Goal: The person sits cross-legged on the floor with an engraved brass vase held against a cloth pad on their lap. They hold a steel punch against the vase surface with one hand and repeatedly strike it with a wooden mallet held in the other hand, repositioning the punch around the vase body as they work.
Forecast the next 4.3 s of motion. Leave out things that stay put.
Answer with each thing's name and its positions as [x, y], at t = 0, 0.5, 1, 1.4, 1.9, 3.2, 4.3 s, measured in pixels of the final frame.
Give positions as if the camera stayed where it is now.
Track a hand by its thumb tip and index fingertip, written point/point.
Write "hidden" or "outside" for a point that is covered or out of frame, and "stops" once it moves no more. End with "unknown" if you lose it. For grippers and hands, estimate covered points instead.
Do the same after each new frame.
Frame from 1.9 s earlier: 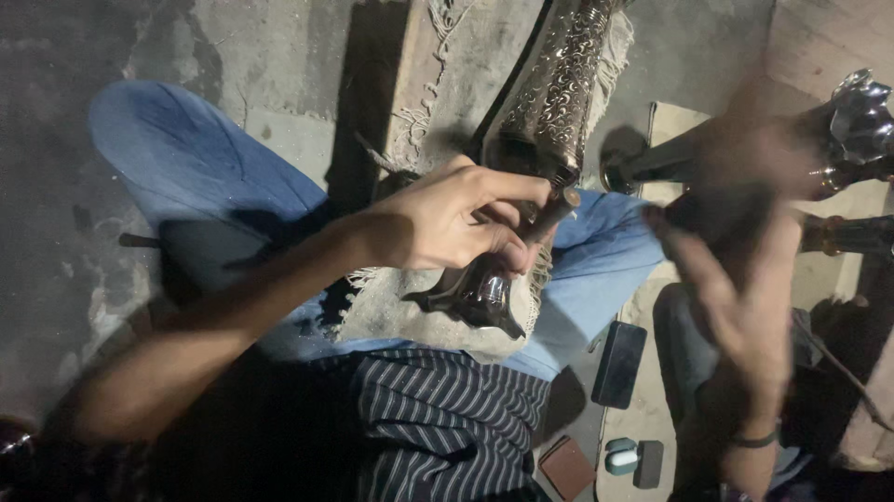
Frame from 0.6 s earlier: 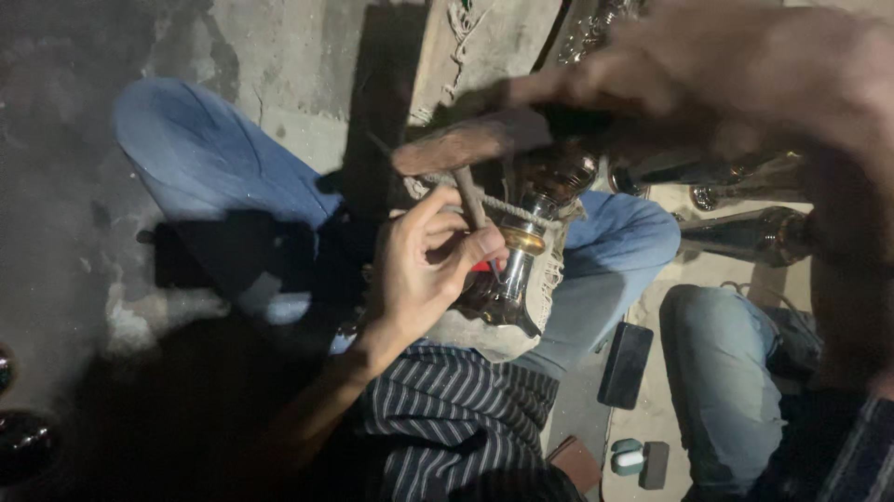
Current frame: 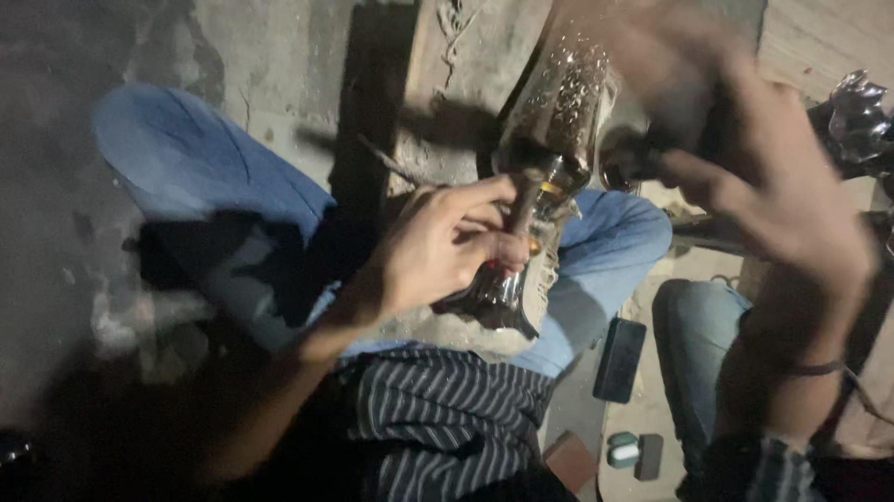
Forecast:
steel punch with red band: [521, 216] [545, 230] [541, 246] [442, 128] [529, 207] [540, 211] [481, 209]
wooden mallet stick: [668, 91] [642, 202] [658, 268] [489, 365] [670, 304] [661, 161] [545, 19]
left hand: [514, 249]/[523, 222] [516, 243]/[540, 228] [505, 259]/[559, 227] [459, 149]/[451, 126] [524, 244]/[541, 211] [515, 233]/[549, 194] [492, 236]/[487, 221]
right hand: [659, 149]/[656, 21] [674, 252]/[669, 183] [692, 337]/[683, 220] [533, 384]/[545, 327] [601, 319]/[631, 286] [662, 189]/[680, 118] [593, 87]/outside

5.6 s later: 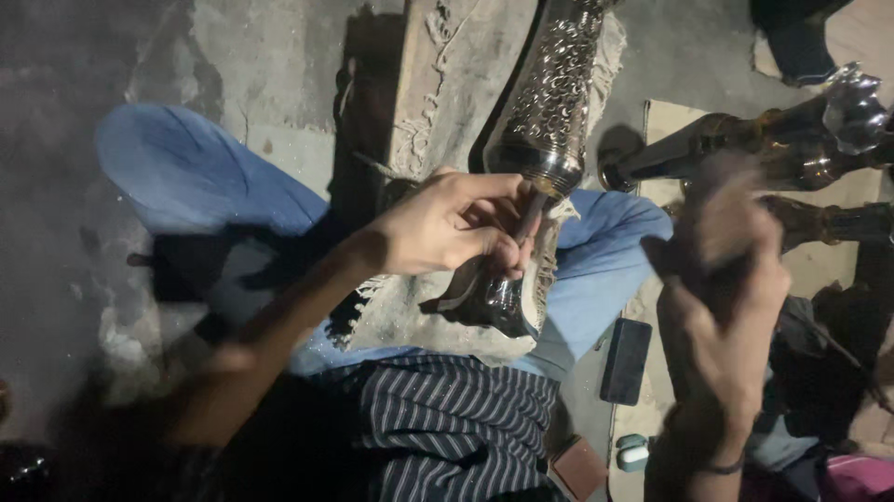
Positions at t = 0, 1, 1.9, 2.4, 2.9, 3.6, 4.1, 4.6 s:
steel punch with red band: [528, 223] [528, 233] [504, 213] [458, 219] [448, 225] [396, 197] [469, 194] [505, 198]
wooden mallet stick: [715, 230] [770, 151] [659, 81] [519, 137] [462, 115] [561, 250] [460, 366] [549, 283]
left hand: [516, 239]/[536, 230] [512, 245]/[536, 243] [502, 244]/[509, 226] [473, 233]/[464, 221] [466, 237]/[461, 231] [407, 240]/[398, 197] [479, 225]/[486, 191] [510, 227]/[508, 202]
right hand: [667, 281]/[712, 200] [690, 224]/[684, 156] [651, 172]/[636, 80] [566, 114]/[517, 48] [501, 104]/[475, 59] [570, 296]/[573, 242] [489, 351]/[476, 320] [544, 327]/[564, 266]

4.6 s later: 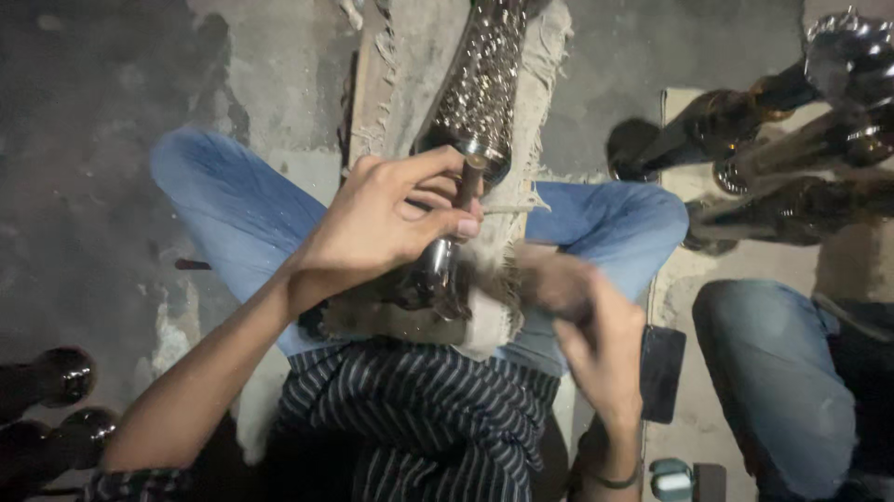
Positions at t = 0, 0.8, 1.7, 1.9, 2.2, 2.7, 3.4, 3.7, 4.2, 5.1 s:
steel punch with red band: [467, 192] [470, 207] [516, 216] [519, 216] [520, 217] [525, 205] [538, 215] [542, 216] [527, 205] [497, 210]
wooden mallet stick: [548, 283] [566, 293] [747, 150] [660, 189] [650, 176] [587, 187] [617, 188] [619, 197] [670, 144] [722, 105]
left hand: [472, 220]/[473, 197] [477, 236]/[485, 210] [510, 239]/[530, 200] [518, 244]/[534, 195] [512, 238]/[519, 206] [504, 236]/[516, 208] [517, 227]/[555, 199] [520, 230]/[555, 207] [506, 221]/[538, 185] [495, 236]/[496, 198]
right hand: [545, 329]/[560, 265] [542, 309]/[548, 274] [653, 213]/[697, 153] [621, 225]/[642, 147] [616, 216]/[670, 135] [597, 227]/[615, 157] [578, 227]/[612, 191] [580, 234]/[617, 194] [609, 211]/[637, 147] [659, 203]/[686, 110]

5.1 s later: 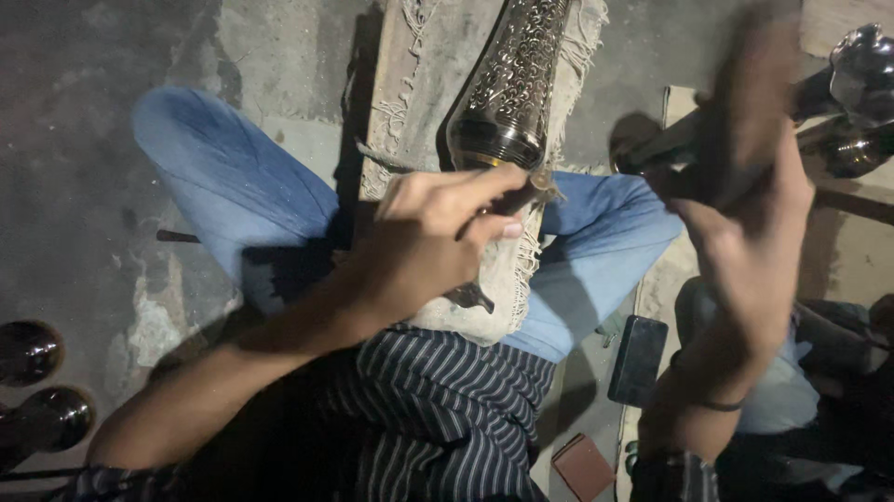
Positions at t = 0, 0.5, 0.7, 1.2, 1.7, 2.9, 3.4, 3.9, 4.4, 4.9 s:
steel punch with red band: [515, 199] [509, 187] [511, 186] [519, 196] [544, 188] [514, 181] [500, 190] [486, 182] [482, 176] [512, 181]
wooden mallet stick: [743, 112] [687, 127] [754, 94] [598, 156] [625, 139] [578, 134] [607, 119] [638, 232] [751, 61] [636, 54]
left hand: [511, 225]/[516, 188] [505, 217]/[496, 192] [504, 217]/[491, 200] [516, 224]/[518, 205] [533, 215]/[562, 170] [507, 208]/[512, 164] [503, 217]/[498, 175] [489, 209]/[492, 175] [488, 199]/[483, 172] [496, 202]/[516, 169]
right hand: [669, 202]/[707, 113] [683, 176]/[708, 123] [673, 171]/[732, 89] [616, 191]/[623, 91] [608, 194]/[643, 127] [611, 163]/[601, 77] [645, 171]/[624, 73] [588, 224]/[614, 203] [673, 139]/[722, 39] [614, 139]/[603, 38]

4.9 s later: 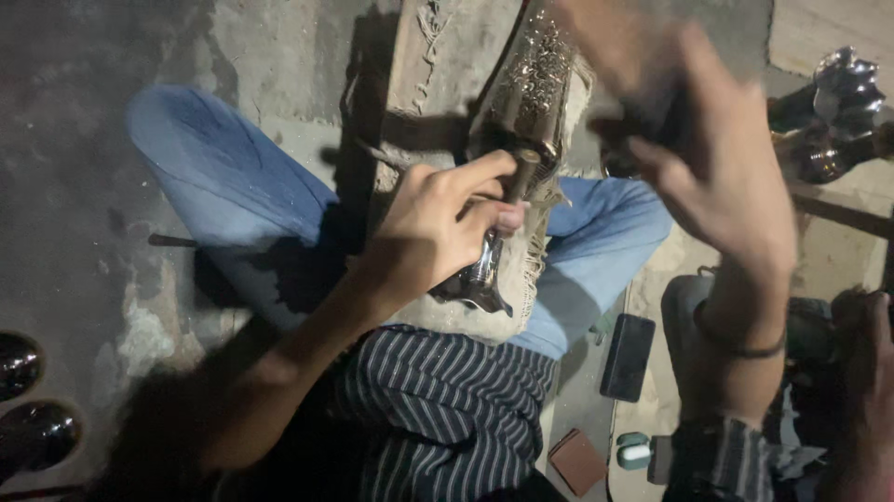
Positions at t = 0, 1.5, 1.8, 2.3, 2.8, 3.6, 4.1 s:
steel punch with red band: [518, 187] [547, 191] [532, 183] [500, 181] [495, 186] [454, 176] [464, 180]
wooden mallet stick: [643, 70] [645, 135] [683, 89] [548, 127] [582, 121] [701, 169] [707, 124]
left hand: [502, 207]/[521, 175] [530, 219]/[552, 177] [519, 208]/[540, 167] [508, 208]/[498, 159] [514, 209]/[496, 164] [470, 201]/[462, 167] [477, 197]/[466, 179]
right hand: [618, 148]/[614, 53] [632, 194]/[656, 115] [616, 161]/[641, 106] [594, 152]/[569, 95] [611, 158]/[593, 110] [627, 197]/[683, 151] [629, 156]/[672, 135]

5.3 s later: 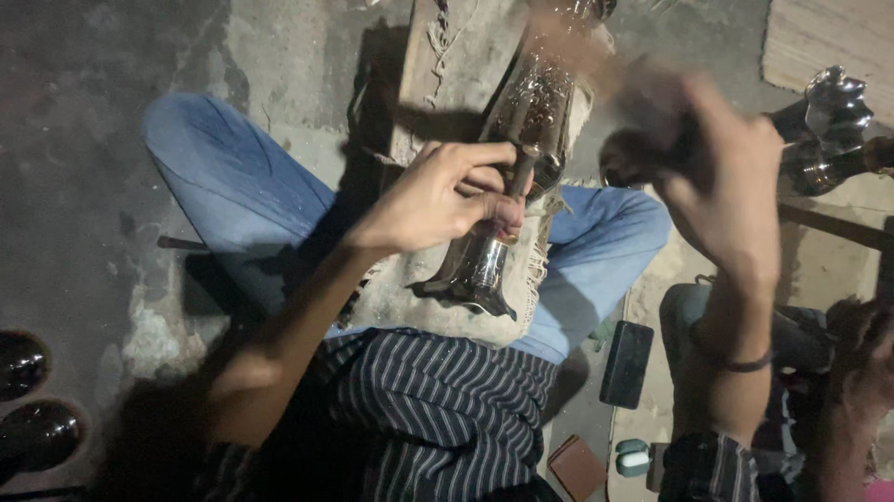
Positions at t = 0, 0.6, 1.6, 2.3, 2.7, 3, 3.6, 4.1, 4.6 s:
steel punch with red band: [518, 184] [502, 183] [457, 193] [456, 202] [457, 195] [463, 195] [469, 192] [483, 187] [502, 184]
wooden mallet stick: [622, 86] [637, 64] [489, 85] [438, 307] [549, 301] [684, 168] [523, 130] [521, 55] [572, 72]
left hand: [520, 213]/[525, 195] [504, 208]/[502, 189] [478, 210]/[464, 200] [473, 207]/[459, 194] [479, 209]/[469, 189] [480, 207]/[466, 189] [478, 205]/[467, 183] [487, 203]/[482, 191] [506, 205]/[512, 184]
right hand: [604, 127]/[624, 68] [601, 124]/[637, 31] [584, 108]/[508, 45] [505, 350]/[515, 295] [528, 332]/[547, 294] [604, 241]/[634, 202] [584, 130]/[547, 55] [590, 139]/[545, 48] [592, 149]/[595, 70]

